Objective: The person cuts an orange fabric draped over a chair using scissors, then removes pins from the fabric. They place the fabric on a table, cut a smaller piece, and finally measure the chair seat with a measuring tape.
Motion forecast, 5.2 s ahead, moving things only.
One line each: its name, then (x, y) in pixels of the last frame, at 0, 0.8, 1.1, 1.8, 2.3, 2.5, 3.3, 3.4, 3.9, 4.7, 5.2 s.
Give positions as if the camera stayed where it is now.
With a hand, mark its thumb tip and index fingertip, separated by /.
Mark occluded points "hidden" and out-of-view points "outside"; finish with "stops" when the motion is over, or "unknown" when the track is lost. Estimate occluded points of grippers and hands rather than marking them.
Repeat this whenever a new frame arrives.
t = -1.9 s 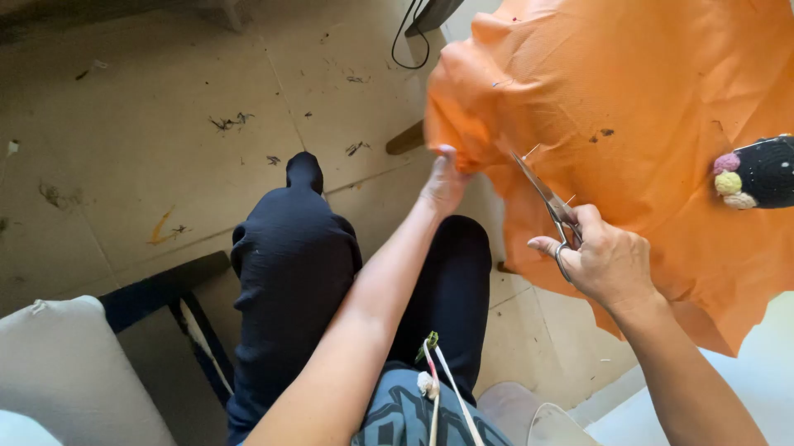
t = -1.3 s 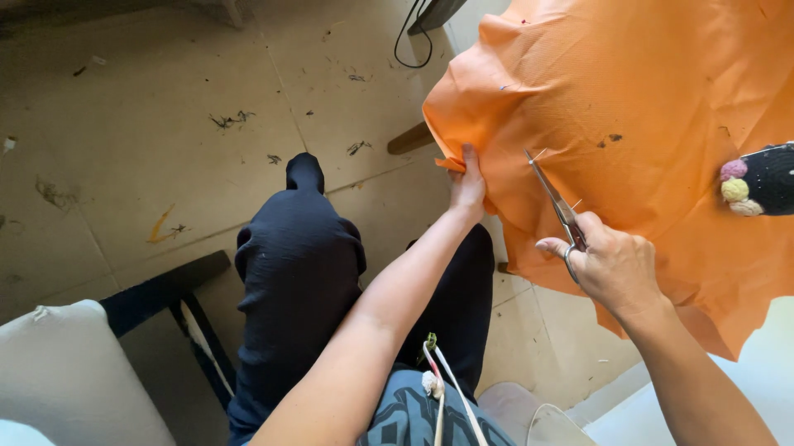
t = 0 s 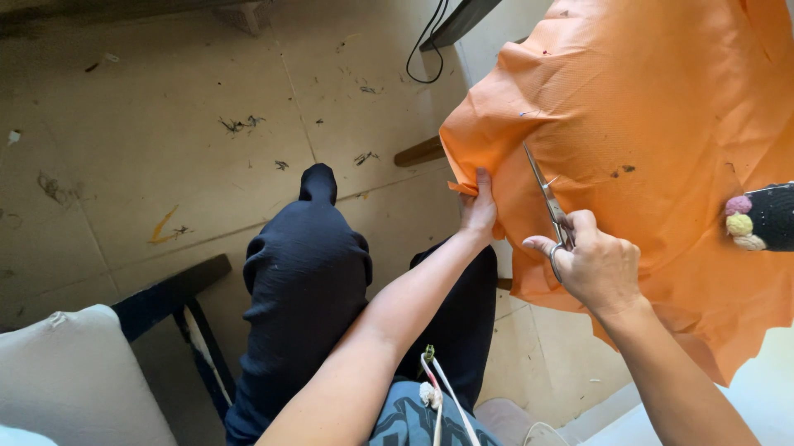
metal scissors: (551, 203) (535, 177) (531, 173) (526, 172) (523, 169) (526, 170) (513, 151) (514, 147) (514, 137) (507, 133) (506, 124)
orange fabric: (645, 164) (644, 161) (643, 162) (638, 154) (633, 150) (635, 149) (634, 148) (635, 149) (643, 137) (656, 131) (657, 125)
left hand: (495, 158)/(490, 173) (492, 164)/(487, 175) (491, 165)/(487, 172) (534, 83)/(524, 64) (520, 107)/(521, 95) (514, 115)/(521, 91) (510, 120)/(520, 93) (508, 121)/(518, 94) (505, 123)/(515, 100) (510, 64)/(511, 74) (508, 79)/(501, 107)
right hand: (535, 246)/(572, 226) (511, 214)/(556, 201) (504, 210)/(552, 199) (497, 208)/(548, 201) (499, 211)/(544, 206) (503, 209)/(547, 206) (482, 183)/(527, 189) (482, 179)/(523, 182) (481, 162)/(518, 180) (471, 156)/(507, 176) (467, 146)/(504, 166)

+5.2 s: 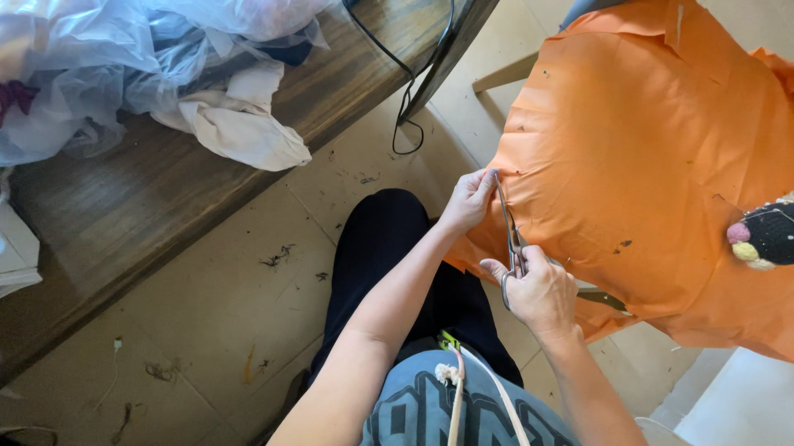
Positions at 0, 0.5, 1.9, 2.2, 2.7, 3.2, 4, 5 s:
metal scissors: (510, 230) (508, 228) (735, 323) (784, 303) (673, 330) (590, 268) (583, 243) (586, 239)
orange fabric: (643, 180) (643, 179) (666, 171) (698, 167) (719, 168) (711, 163) (711, 157) (704, 159)
left hand: (495, 171)/(497, 194) (496, 172)/(496, 196) (522, 164)/(522, 187) (569, 189)/(570, 201) (581, 206)/(574, 209) (571, 204)/(565, 210) (564, 170)/(577, 187) (566, 181)/(575, 198)
right hand: (485, 263)/(521, 263) (479, 254)/(516, 262) (714, 309)/(771, 305) (771, 291)/outside (663, 332)/(661, 303) (568, 288)/(593, 299) (560, 272)/(586, 273) (565, 268)/(592, 276)

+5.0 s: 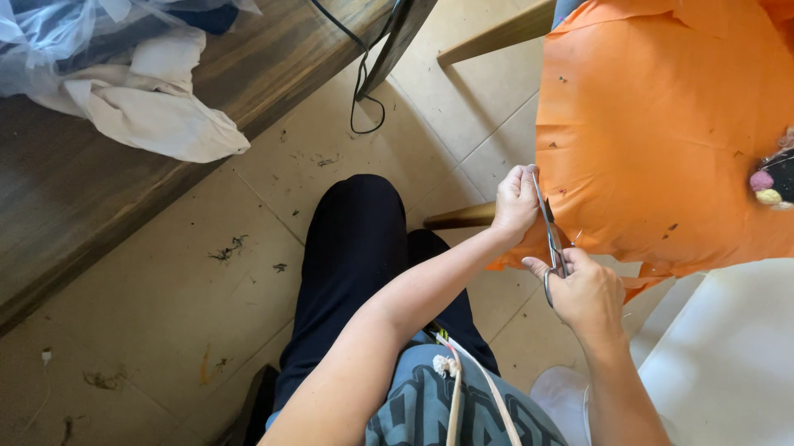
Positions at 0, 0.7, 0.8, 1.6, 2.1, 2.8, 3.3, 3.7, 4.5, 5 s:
metal scissors: (550, 229) (550, 226) (547, 220) (543, 199) (537, 189) (533, 178) (536, 165) (537, 157) (526, 166) (597, 247)
orange fabric: (666, 142) (668, 142) (668, 140) (675, 136) (673, 139) (673, 140) (674, 136) (674, 137) (674, 137) (682, 132)
left hand: (530, 165)/(539, 182) (532, 166)/(538, 187) (532, 166)/(540, 186) (534, 166)/(542, 182) (533, 166)/(539, 182) (526, 167)/(533, 183) (516, 177)/(527, 190) (516, 178)/(525, 189) (497, 155)/(500, 156) (539, 104)/(545, 95)
right hand: (529, 260)/(555, 266) (528, 248)/(552, 262) (526, 246)/(552, 259) (518, 222)/(544, 236) (513, 205)/(542, 226) (523, 198)/(538, 213) (522, 182)/(541, 200) (510, 167)/(544, 189) (496, 195)/(532, 213) (566, 273)/(588, 285)

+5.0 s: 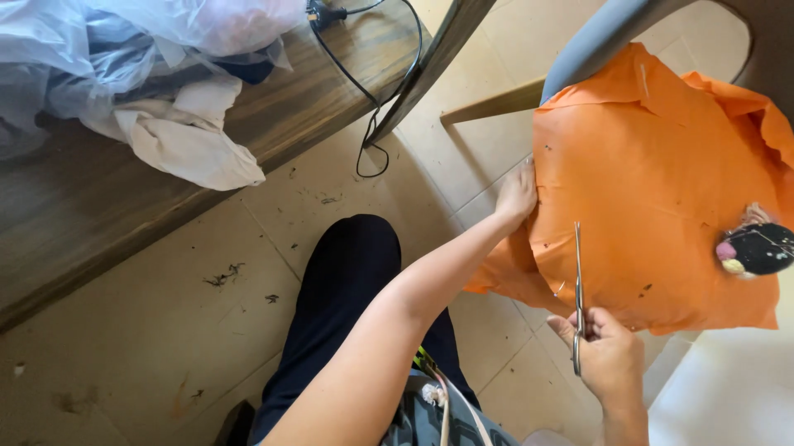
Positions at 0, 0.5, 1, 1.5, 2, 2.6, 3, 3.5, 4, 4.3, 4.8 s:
metal scissors: (579, 297) (602, 321) (575, 334) (575, 333) (553, 339) (558, 359) (647, 381) (676, 322) (664, 320) (687, 360) (631, 271)
orange fabric: (655, 201) (654, 199) (654, 203) (653, 200) (646, 204) (650, 226) (635, 231) (668, 238) (652, 225) (648, 234) (622, 248)
left hand: (530, 165)/(536, 158) (532, 106)/(528, 123) (536, 104)/(528, 123) (542, 107)/(542, 106) (529, 119)/(537, 111) (521, 236)/(516, 242) (539, 258)/(528, 247) (577, 262)/(558, 244) (543, 252)/(528, 238) (524, 240)/(513, 226) (472, 262)/(468, 254)
right hand: (551, 320)/(572, 334) (572, 344)/(588, 348) (547, 353)/(560, 357) (545, 352)/(562, 354) (526, 360)/(541, 358) (527, 375)/(545, 375) (623, 355)/(648, 375) (637, 318)/(669, 334) (633, 323)/(654, 330) (646, 349)/(664, 353) (626, 305)/(638, 287)

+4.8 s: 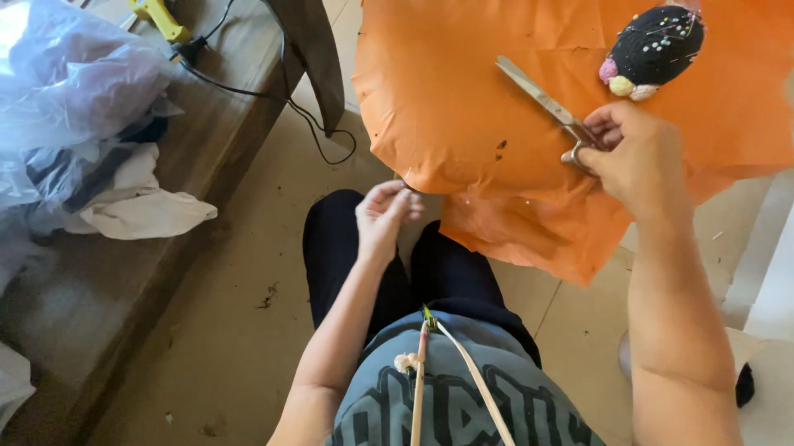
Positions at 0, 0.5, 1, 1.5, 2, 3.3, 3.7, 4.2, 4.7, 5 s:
orange fabric: (546, 99) (541, 102) (541, 100) (536, 101) (536, 101) (547, 92) (547, 90) (540, 92) (550, 78) (550, 78)
sewing pin: hidden (530, 201) (526, 201) (581, 201) hidden hidden hidden hidden hidden hidden
sewing pin: hidden (464, 201) (464, 201) (464, 201) (464, 201) (494, 225) (717, 1) (651, 24) hidden hidden
sewing pin: hidden hidden hidden hidden hidden hidden (410, 177) (410, 179) (406, 187) (411, 211)
left hand: (408, 193)/(404, 187) (453, 183)/(452, 184) (433, 179)/(438, 187) (454, 163)/(473, 109) (450, 205)/(477, 167) (449, 192)/(446, 196) (406, 182)/(406, 180) (407, 185)/(409, 192) (406, 193)/(405, 195) (421, 211)/(416, 212)
right hand: (580, 156)/(584, 130) (524, 193)/(530, 194) (525, 202)/(530, 198) (586, 201)/(587, 202) (680, 10)/(696, 32) (505, 226)/(502, 220) (766, 14)/(717, 0) (667, 16)/(685, 22) (445, 179)/(430, 175) (422, 202)/(408, 204)

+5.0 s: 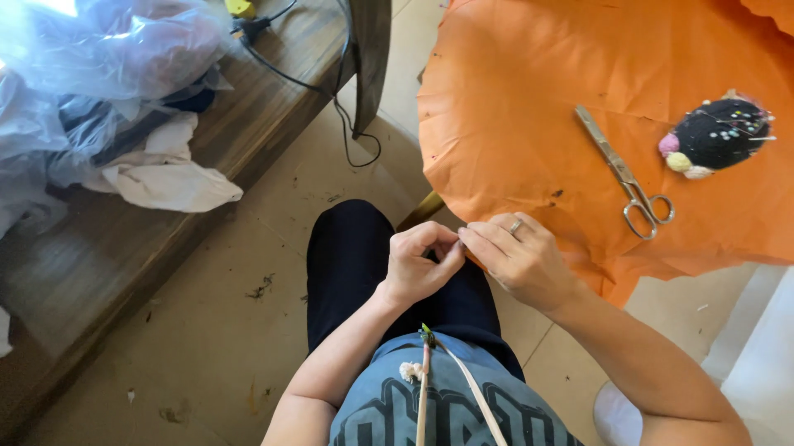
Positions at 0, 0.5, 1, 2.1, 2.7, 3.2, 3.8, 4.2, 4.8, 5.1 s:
sewing pin: (460, 240) (778, 107) (731, 110) hidden hidden hidden hidden hidden hidden hidden
sewing pin: hidden (432, 148) (436, 161) (736, 185) (735, 103) hidden hidden hidden hidden hidden
sewing pin: hidden hidden hidden hidden hidden hidden hidden (747, 42) (749, 104) (730, 116)
left hand: (467, 241)/(462, 241) (434, 156)/(431, 145) (432, 159)/(432, 162) (536, 205)/(524, 174) (522, 208)/(505, 153) (524, 213)/(503, 157) (524, 210)/(505, 154) (454, 128)/(447, 101) (428, 62)/(428, 65) (424, 60)/(423, 69)
right hand: (479, 235)/(462, 234) (793, 91)/outside (736, 114)/(737, 110) (667, 183)/(647, 195) (734, 109)/(750, 97) (456, 1)/outside outside (767, 31)/(772, 28) (770, 105)/(764, 100) (746, 118)/(742, 112)

